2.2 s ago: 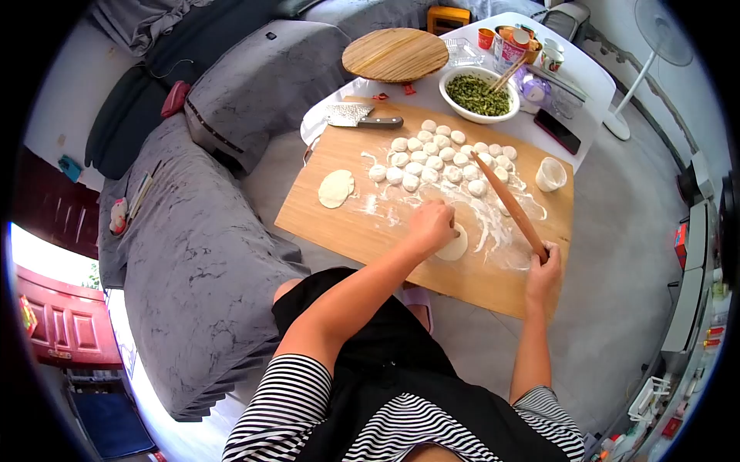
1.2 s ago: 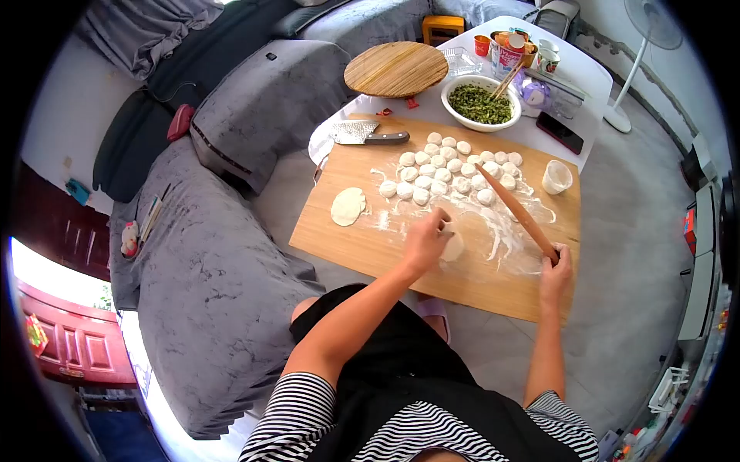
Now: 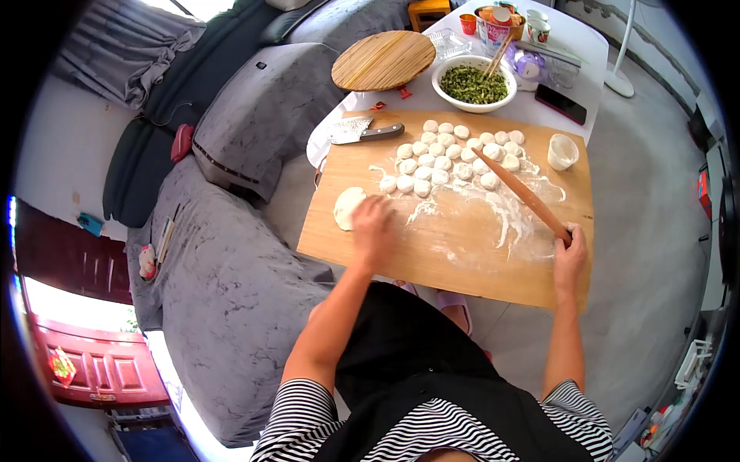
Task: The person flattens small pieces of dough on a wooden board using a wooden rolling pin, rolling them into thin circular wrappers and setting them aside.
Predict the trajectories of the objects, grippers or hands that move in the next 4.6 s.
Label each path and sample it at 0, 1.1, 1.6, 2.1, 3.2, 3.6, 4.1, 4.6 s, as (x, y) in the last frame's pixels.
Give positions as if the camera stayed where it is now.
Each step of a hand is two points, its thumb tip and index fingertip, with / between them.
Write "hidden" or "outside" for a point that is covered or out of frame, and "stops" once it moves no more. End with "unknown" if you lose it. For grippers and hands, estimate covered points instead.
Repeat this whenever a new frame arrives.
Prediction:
thin round dough wrapper: hidden (379, 231) (364, 223) (349, 215) stops
small white dough piece: (422, 188) (422, 188) (422, 188) (422, 188) hidden hidden (491, 217) (491, 227)
small white dough piece: (405, 184) (405, 184) (405, 184) (405, 184) (422, 187) (475, 194) (484, 193) (484, 193)
small white dough piece: (388, 184) (388, 184) (388, 184) (388, 184) (431, 193) (448, 198) (469, 195) (467, 197)
left hand: (393, 214)/(387, 200) (376, 227)/(371, 223) (393, 215)/(388, 212) (351, 214)/(338, 200) (428, 195)/(406, 170) (475, 236)/(470, 201) (481, 227)/(478, 212) (461, 210)/(465, 202)

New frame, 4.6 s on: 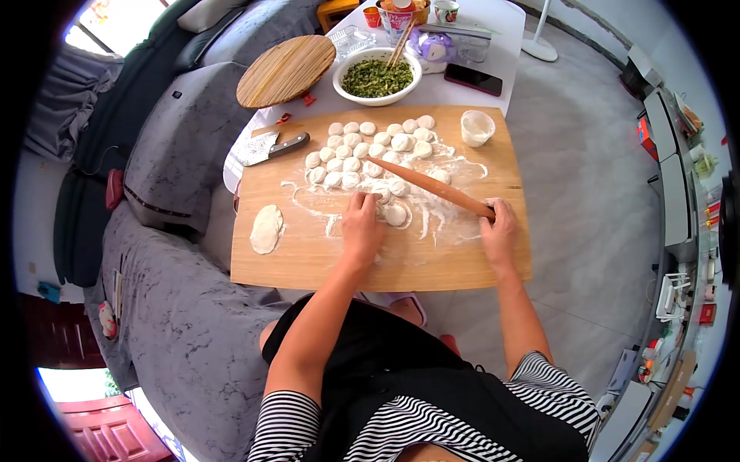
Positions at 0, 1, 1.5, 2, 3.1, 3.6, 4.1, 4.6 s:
wooden rolling pin: (431, 185) (400, 213) (409, 227) (398, 212) (398, 223) (395, 228) (399, 227) (404, 228)
left hand: (376, 209)/(379, 200) (366, 205)/(347, 186) (378, 240)/(367, 214) (373, 220)/(352, 191) (368, 228)/(350, 195) (370, 240)/(347, 208) (373, 246)/(352, 215) (386, 256)/(362, 222)
right hand: (481, 214)/(486, 206) (444, 220)/(443, 195) (448, 228)/(448, 206) (430, 203)/(446, 171) (430, 222)/(447, 188) (429, 230)/(441, 194) (435, 213)/(446, 178) (441, 216)/(452, 181)

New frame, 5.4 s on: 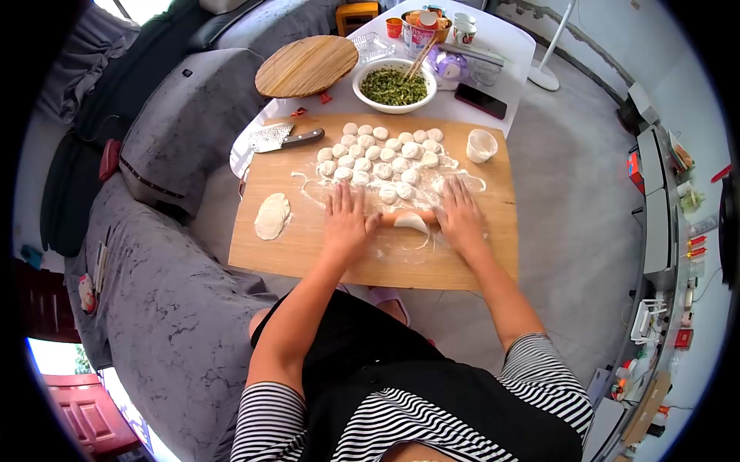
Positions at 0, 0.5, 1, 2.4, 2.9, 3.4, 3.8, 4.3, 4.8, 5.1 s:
wooden rolling pin: (404, 218) (403, 235) (405, 222) (402, 224) (417, 240) (411, 225) (415, 227) (417, 252) (409, 227) (410, 221)
left hand: (375, 223)/(359, 195) (375, 246)/(361, 215) (375, 232)/(357, 203) (380, 246)/(364, 214) (389, 275)/(377, 239) (388, 250)/(371, 216) (388, 249)/(374, 217) (373, 268)/(375, 245) (376, 232)/(368, 202) (376, 220)/(372, 193)
right hand: (433, 210)/(448, 181) (438, 235)/(450, 207) (436, 220)/(449, 190) (436, 207)/(439, 183) (451, 227)/(453, 201) unknown

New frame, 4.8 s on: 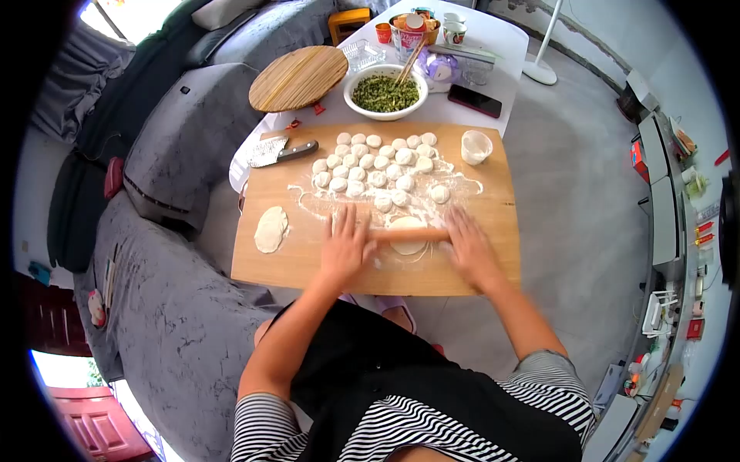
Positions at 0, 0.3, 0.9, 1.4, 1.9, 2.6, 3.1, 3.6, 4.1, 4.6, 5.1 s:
wooden rolling pin: (405, 234) (406, 228) (435, 188) (438, 184) (439, 183) (435, 185) (435, 185) (434, 185) (430, 185) (434, 188) (418, 198)
small white dough piece: (407, 236) (407, 236) (408, 238) (417, 241) (417, 236) (276, 222) stops
small white dough piece: (400, 198) (400, 198) (400, 198) (400, 198) (400, 198) (400, 198) hidden hidden hidden hidden (413, 221)
left hand: (373, 241)/(363, 211) (372, 229)/(367, 202) (408, 229)/(396, 218) (414, 226)/(402, 224) (412, 223)/(405, 218) (271, 223)/(262, 216) (434, 233)/(423, 198) (411, 250)/(421, 222) (395, 231)/(371, 204) (416, 238)/(415, 209) (415, 232)/(410, 215)
right hand: (443, 246)/(451, 215) (443, 233)/(449, 204) (478, 227)/(481, 214) (478, 223)/(483, 212) (478, 223)/(483, 211) (477, 225)/(483, 212) (477, 223)/(484, 211) (479, 224)/(484, 212) (473, 224)/(480, 212) (474, 224)/(481, 214) (459, 226)/(464, 212)

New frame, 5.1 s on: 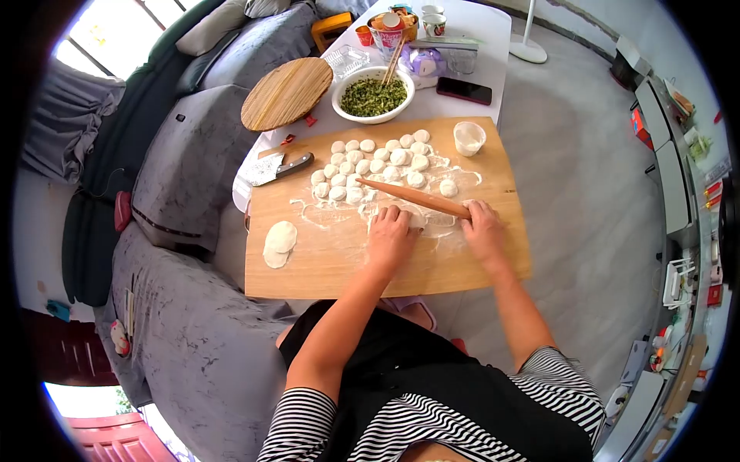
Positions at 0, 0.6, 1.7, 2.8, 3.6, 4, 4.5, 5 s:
wooden rolling pin: (416, 198) (408, 224) (411, 234) (411, 239) (409, 212) (424, 190) stops
small white dough piece: (414, 221) (415, 232) (415, 232) (415, 232) (413, 237) (418, 232) (360, 241) (308, 216)
left hand: (417, 232)/(410, 215) (380, 223)/(364, 202) (385, 244)/(368, 213) (386, 250)/(368, 220) (408, 245)/(400, 224) (422, 234)/(409, 227) (356, 234)/(348, 235) (302, 206)/(299, 205)
right hand: (460, 220)/(464, 205) (437, 231)/(445, 199) (442, 238)/(457, 204) (443, 247)/(456, 213) (449, 233)/(454, 217) (465, 218)/(470, 203) stops

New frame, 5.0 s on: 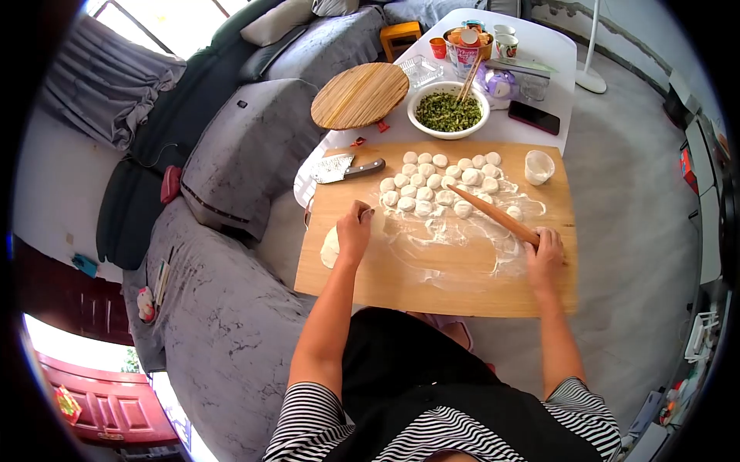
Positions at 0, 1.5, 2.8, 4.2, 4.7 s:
wooden rolling pin: (495, 214) (494, 214) (465, 243) (468, 260) (496, 222)
small white dough piece: (375, 222) hidden (466, 252) stops
left hand: (370, 211)/(367, 209) (473, 278)/(464, 240) (441, 247)/(422, 217) (443, 264)/(428, 233) (458, 249)/(456, 242)
right hand: (528, 243)/(538, 232) (527, 245)/(535, 233) (493, 241)/(506, 209) (500, 269)/(498, 251) (530, 254)/(533, 239)

